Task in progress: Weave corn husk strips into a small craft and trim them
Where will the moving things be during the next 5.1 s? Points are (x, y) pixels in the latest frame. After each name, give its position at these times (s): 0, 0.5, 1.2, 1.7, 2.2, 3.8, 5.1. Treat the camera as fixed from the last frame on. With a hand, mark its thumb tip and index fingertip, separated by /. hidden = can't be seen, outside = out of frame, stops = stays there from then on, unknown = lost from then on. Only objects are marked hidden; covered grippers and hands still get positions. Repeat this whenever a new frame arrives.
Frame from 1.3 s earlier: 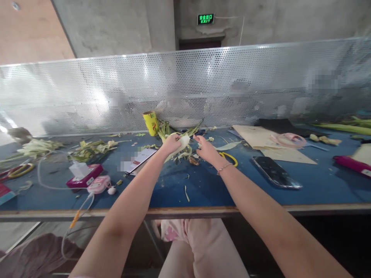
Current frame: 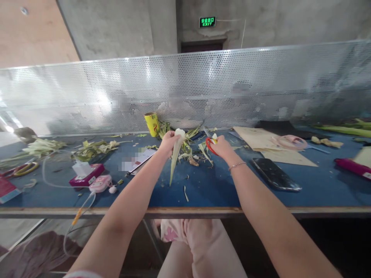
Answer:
pale green corn husk: (176, 151) (173, 143) (183, 153) (188, 157) (186, 157) (176, 152) (171, 158)
red and yellow handled scissors: (209, 141) (190, 147) (202, 139) (206, 140) (205, 140) (205, 147) (200, 151)
left hand: (181, 136)/(176, 135) (170, 132)/(164, 131) (186, 141)/(180, 130) (195, 143)/(191, 137) (190, 140)/(187, 139) (174, 133)/(178, 135) (186, 145)/(184, 144)
right hand: (207, 142)/(216, 141) (185, 147)/(191, 147) (191, 141)/(200, 134) (193, 140)/(202, 134) (192, 141)/(201, 134) (195, 145)/(199, 144) (191, 154)/(195, 152)

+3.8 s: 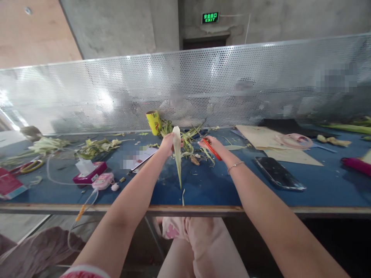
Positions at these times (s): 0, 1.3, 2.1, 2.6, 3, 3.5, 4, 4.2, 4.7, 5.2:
pale green corn husk: (177, 151) (172, 157) (173, 156) (172, 155) (174, 153) (177, 144) (179, 148) stops
left hand: (175, 132)/(179, 133) (188, 143)/(186, 142) (187, 142)/(185, 141) (187, 144)/(185, 141) (185, 143)/(185, 142) (179, 144)/(179, 143) (183, 149)/(182, 149) (182, 149)/(182, 149) (183, 150)/(182, 150) (181, 149)/(181, 145)
right hand: (197, 144)/(201, 143) (193, 152)/(197, 150) (201, 151)/(202, 153) (195, 152)/(199, 152) (202, 149)/(202, 150) (206, 153)/(205, 146) (204, 158)/(201, 149) stops

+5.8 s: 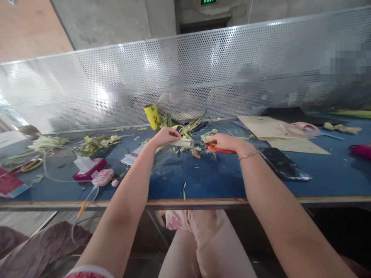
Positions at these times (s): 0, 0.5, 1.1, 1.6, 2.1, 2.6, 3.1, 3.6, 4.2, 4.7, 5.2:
pale green corn husk: (179, 143) (178, 141) (180, 138) (181, 139) (181, 138) (180, 135) (181, 137) (182, 137) (182, 137) (179, 134) (193, 143)
red and yellow handled scissors: (208, 145) (208, 145) (210, 145) (211, 144) (211, 144) (212, 145) (210, 146) (209, 145) (209, 145) (214, 144) (221, 149)
left hand: (179, 140)/(180, 139) (179, 138)/(180, 138) (181, 135)/(181, 134) (181, 135)/(182, 135) (181, 134)/(181, 134) (179, 132)/(180, 132) (181, 133)/(181, 133) (182, 134)/(183, 134) (182, 134)/(183, 134) (176, 131)/(178, 131) (188, 128)/(187, 128)
right hand: (205, 153)/(203, 147) (205, 153)/(203, 144) (206, 153)/(205, 148) (206, 153)/(205, 150) (206, 152)/(206, 149) (206, 152)/(203, 147) (206, 154)/(203, 147) (206, 153)/(204, 150) (206, 153)/(205, 151) (209, 151)/(209, 147) (206, 133)/(205, 137)

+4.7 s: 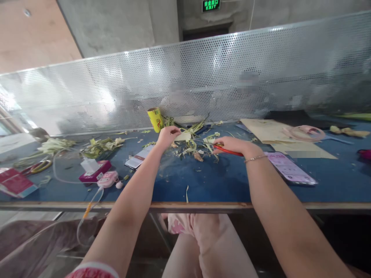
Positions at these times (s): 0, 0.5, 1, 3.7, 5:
pale green corn husk: (181, 137) (196, 145) (205, 155) (197, 156) (189, 154)
red and yellow handled scissors: (217, 148) (216, 156) stops
left hand: (179, 133)/(180, 133) (191, 131)/(190, 131) (199, 138)/(198, 140) (191, 134)/(189, 137) unknown
right hand: (211, 154)/(212, 150) (209, 136)/(208, 140) (200, 136)/(201, 137) (197, 134)/(198, 133) (194, 144)/(196, 143)

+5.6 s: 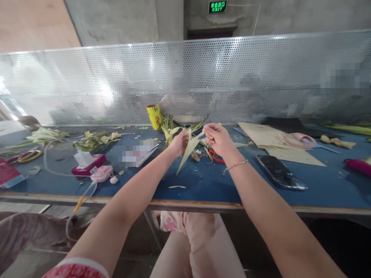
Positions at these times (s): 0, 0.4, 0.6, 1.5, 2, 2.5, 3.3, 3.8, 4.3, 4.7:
pale green corn husk: (189, 148) (192, 146) (193, 145) (192, 145) (194, 146) (189, 147) (195, 144) (196, 143) (189, 141) (193, 146)
left hand: (188, 129)/(189, 136) (200, 138)/(196, 141) (199, 137)/(193, 138) (198, 135)/(194, 136) (195, 135)/(191, 138) unknown
right hand: (204, 128)/(206, 130) (208, 126)/(211, 123) (196, 134)/(197, 137) (195, 136)/(197, 136) (196, 140)/(197, 139) (192, 146)/(193, 145) (193, 136)/(196, 140) (192, 138)/(195, 139) (192, 141)/(193, 140) (191, 137)/(195, 140)

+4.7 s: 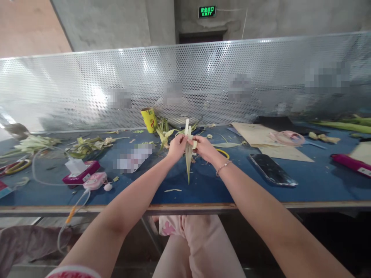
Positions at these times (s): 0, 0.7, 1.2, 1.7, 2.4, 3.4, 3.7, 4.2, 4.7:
pale green corn husk: (188, 148) (185, 145) (195, 145) (194, 144) (188, 144) (188, 143) (189, 146) stops
left hand: (189, 137)/(187, 142) (174, 133)/(176, 138) (198, 143)/(194, 146) (195, 144)/(193, 143) (191, 138)/(190, 140) (189, 133)/(188, 138) (193, 137)/(192, 140) (191, 142)/(187, 138) (188, 138)/(187, 139)
right hand: (186, 140)/(190, 142) (186, 145)/(187, 144) (192, 136)/(196, 137) (191, 139)/(194, 143) (189, 140)/(192, 141) (192, 136)/(193, 136) (190, 141)/(191, 139) (189, 146)/(191, 138) (189, 145)/(190, 141)

